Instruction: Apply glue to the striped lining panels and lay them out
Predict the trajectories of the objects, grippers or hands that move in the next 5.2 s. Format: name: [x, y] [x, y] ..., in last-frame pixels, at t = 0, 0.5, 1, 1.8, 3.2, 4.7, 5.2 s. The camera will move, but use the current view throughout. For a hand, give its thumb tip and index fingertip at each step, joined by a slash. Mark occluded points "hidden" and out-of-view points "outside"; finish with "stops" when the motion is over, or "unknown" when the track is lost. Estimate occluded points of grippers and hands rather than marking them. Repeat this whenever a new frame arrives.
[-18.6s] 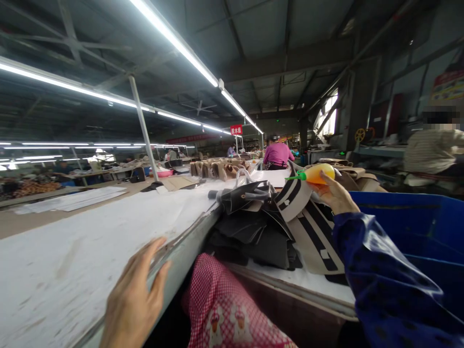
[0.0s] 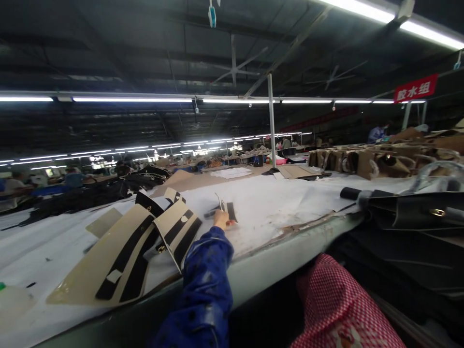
beige panel with black stripes: [223, 211] [225, 207] [227, 201] stops
black bag panel with striped beige lining: hidden outside outside hidden [374, 334] outside outside

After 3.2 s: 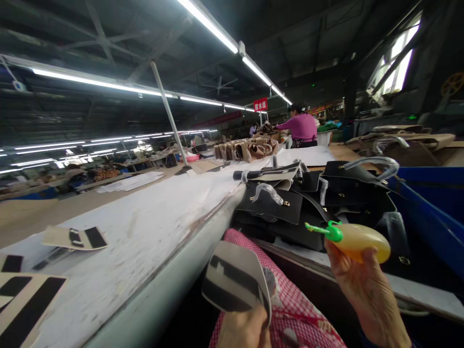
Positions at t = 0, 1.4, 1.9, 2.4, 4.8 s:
yellow glue bottle with green nozzle: [359, 243] [302, 245] [303, 244] [269, 240] [265, 258]
black bag panel with striped beige lining: [236, 280] [285, 279] [259, 289] hidden [233, 296]
left hand: [253, 328]/[263, 327] [263, 250]/[255, 237] [233, 281]/[233, 276] unknown
right hand: [369, 243]/[352, 226] [305, 246]/[298, 236] [308, 246]/[299, 237] [272, 240]/[266, 236] [260, 268]/[272, 243]

